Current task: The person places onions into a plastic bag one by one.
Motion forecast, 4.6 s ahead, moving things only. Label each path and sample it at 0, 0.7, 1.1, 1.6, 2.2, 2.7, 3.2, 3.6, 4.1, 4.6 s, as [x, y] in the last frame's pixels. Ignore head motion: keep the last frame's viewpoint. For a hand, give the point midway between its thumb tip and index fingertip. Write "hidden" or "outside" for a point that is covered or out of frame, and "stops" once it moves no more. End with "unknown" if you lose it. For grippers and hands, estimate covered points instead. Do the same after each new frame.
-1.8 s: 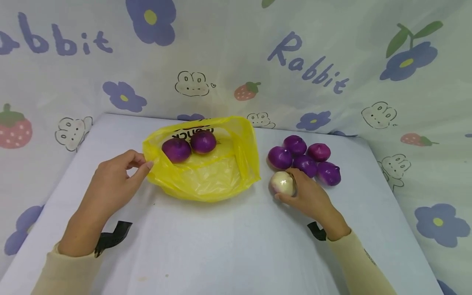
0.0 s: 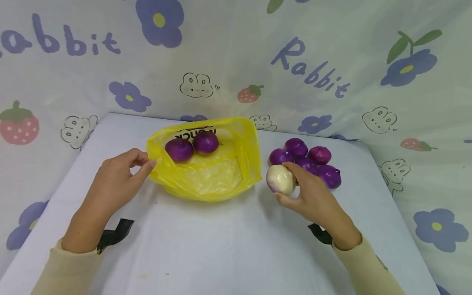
white onion: [280, 179] [276, 173] [261, 168] [238, 156] [223, 144] [219, 143] [221, 142] stops
right hand: [272, 182] [266, 176] [252, 172] [230, 157] [214, 146] [212, 146] [215, 144] [214, 142] [214, 142] [218, 141]

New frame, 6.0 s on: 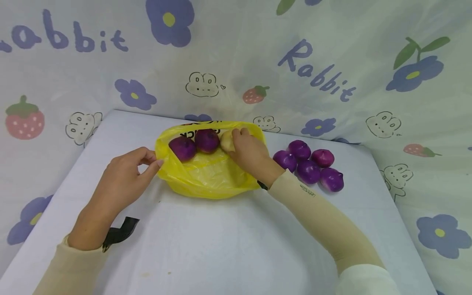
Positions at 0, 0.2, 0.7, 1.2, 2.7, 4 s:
right hand: [223, 144] [223, 146] [225, 158] [229, 162] [290, 177] [328, 175]

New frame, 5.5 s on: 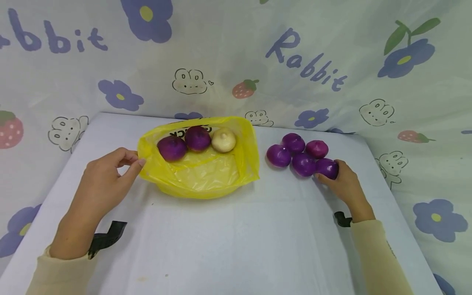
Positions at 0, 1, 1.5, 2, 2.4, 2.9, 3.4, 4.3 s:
purple onion: [327, 169] [330, 172] [331, 171] [331, 172] [330, 170] [327, 169] [320, 167] [301, 166]
right hand: [320, 169] [324, 171] [325, 171] [325, 171] [323, 168] [320, 168] [314, 167] [291, 167]

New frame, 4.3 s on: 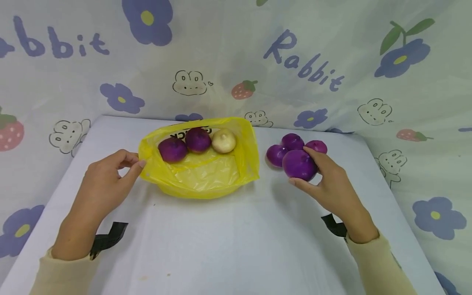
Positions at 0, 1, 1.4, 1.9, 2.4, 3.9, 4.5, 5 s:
purple onion: [299, 165] [271, 157] [259, 158] [245, 156] [227, 156] [186, 162] [179, 168] [179, 169]
right hand: [290, 166] [262, 159] [251, 160] [236, 157] [217, 156] [177, 163] [170, 170] [173, 173]

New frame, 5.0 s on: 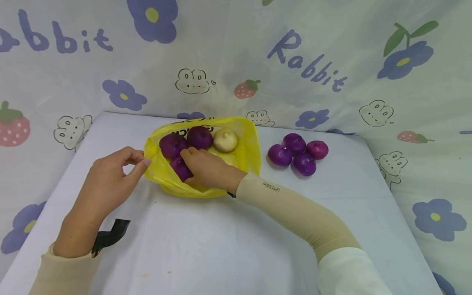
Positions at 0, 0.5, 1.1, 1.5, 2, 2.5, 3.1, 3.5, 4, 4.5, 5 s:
right hand: [175, 171] [175, 170] [180, 168] [184, 167] [194, 167] [214, 180] [237, 183] [256, 184] [270, 182] [283, 178] [294, 170]

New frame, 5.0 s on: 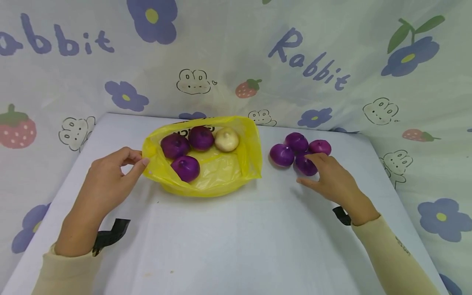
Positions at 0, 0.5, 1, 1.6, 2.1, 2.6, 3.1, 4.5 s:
right hand: [296, 170] [301, 163] [301, 162] [301, 161] [299, 162] [298, 163] [298, 163] [295, 157]

